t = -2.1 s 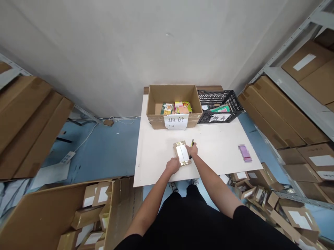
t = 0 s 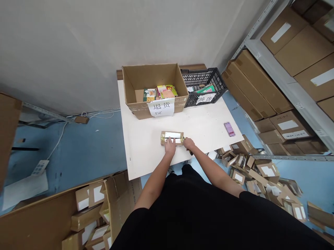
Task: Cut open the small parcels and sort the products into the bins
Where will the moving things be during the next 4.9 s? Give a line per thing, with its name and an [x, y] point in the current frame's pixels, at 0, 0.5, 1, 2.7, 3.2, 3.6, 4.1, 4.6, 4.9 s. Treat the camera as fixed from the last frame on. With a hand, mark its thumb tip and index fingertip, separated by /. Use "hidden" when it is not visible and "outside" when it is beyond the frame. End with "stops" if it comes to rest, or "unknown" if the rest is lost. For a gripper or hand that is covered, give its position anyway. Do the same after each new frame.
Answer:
small cardboard parcel with white label: [172, 138] [172, 138] [172, 140] [173, 142] [177, 139] [176, 139] [171, 144] stops
black and yellow utility knife: [188, 147] [188, 150] hidden [208, 133] stops
left hand: [175, 145]/[174, 138] [176, 145]/[174, 138] [171, 143]/[166, 135] [167, 144]/[170, 145] [169, 141]/[169, 142] [170, 142]/[170, 143] [161, 147]/[162, 148] [163, 149]/[164, 140] [169, 150]/[168, 149]

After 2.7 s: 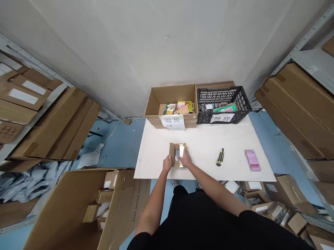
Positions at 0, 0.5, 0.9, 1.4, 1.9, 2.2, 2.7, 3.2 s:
left hand: [170, 155]/[173, 158] [172, 153]/[173, 154] [172, 155]/[174, 156] [164, 157]/[165, 158] [166, 159]/[169, 151] [170, 162]/[170, 161] [168, 170]/[170, 166] [169, 167]/[171, 167]
right hand: [178, 157]/[184, 147] [186, 157]/[188, 147] [183, 155]/[188, 146] [179, 149]/[179, 149] unknown

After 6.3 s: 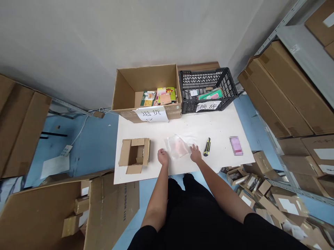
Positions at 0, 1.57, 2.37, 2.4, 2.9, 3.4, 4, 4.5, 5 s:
translucent plastic wrapping bag: [178, 147] [179, 154] [179, 154] [179, 154] [179, 154] [179, 154] [179, 154] [174, 145] [144, 143]
flat pink product packet: [178, 147] hidden [177, 133] [178, 131] [168, 123] [166, 121] [163, 99] stops

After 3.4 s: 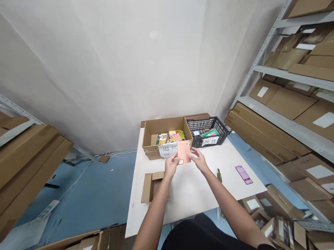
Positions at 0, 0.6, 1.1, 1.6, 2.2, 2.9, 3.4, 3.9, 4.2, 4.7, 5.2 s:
small cardboard parcel with white label: [156, 187] [156, 187] [156, 187] [159, 188] [170, 184] outside hidden hidden hidden hidden hidden
translucent plastic wrapping bag: [190, 183] [190, 183] [190, 178] [172, 171] [170, 186] outside hidden hidden hidden hidden hidden
flat pink product packet: [184, 152] [178, 138] stops
left hand: [182, 158]/[179, 152] [174, 143]/[170, 137] [184, 187]/[180, 181] [164, 193]/[165, 187] [173, 203]/[175, 199] outside [300, 227]/[314, 224] [176, 246]/[174, 230] outside outside outside
right hand: [189, 157]/[189, 150] [192, 140]/[194, 137] [199, 183]/[200, 178] [175, 172]/[175, 172] [173, 190]/[171, 183] outside [325, 239]/[333, 229] [188, 219]/[182, 204] outside outside outside/[100, 249]

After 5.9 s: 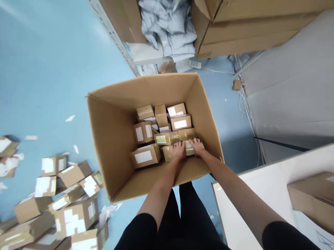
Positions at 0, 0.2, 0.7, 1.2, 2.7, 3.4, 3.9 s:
small cardboard parcel with shiny tape: [187, 148] [186, 150] [202, 181] outside outside outside outside
left hand: [183, 156]/[184, 141] [181, 159]/[184, 142] [185, 184]/[206, 170] outside outside outside outside
right hand: [196, 156]/[189, 141] [197, 159]/[190, 141] [214, 195]/[218, 170] outside outside outside outside

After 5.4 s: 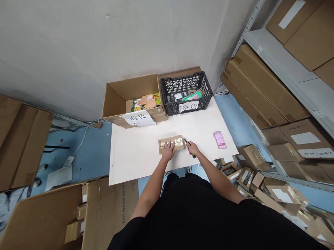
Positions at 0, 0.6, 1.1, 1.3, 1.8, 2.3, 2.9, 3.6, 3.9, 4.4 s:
black and yellow utility knife: [190, 148] [194, 152] [179, 134] [184, 135] [187, 133] [190, 147] [192, 150] [174, 144] [165, 152] [147, 151]
small cardboard parcel with shiny tape: [171, 144] [171, 144] [172, 145] [173, 144] [173, 145] [172, 144] [172, 145] [163, 147] [155, 149] [137, 152]
left hand: [176, 149]/[174, 142] [177, 148]/[175, 141] [169, 152]/[167, 148] [168, 152]/[173, 142] [177, 151]/[174, 144] [177, 150]/[174, 143] [175, 147]/[172, 142] [164, 157]/[157, 150] [153, 160]/[153, 150] [128, 161]/[127, 151]
right hand: [186, 143]/[187, 146] [188, 147]/[190, 150] [174, 135]/[179, 133] [176, 137]/[183, 135] [183, 133]/[187, 132] [185, 143]/[186, 146] [187, 145]/[188, 148] [175, 138]/[173, 141] [164, 143]/[164, 148] [144, 146]/[146, 147]

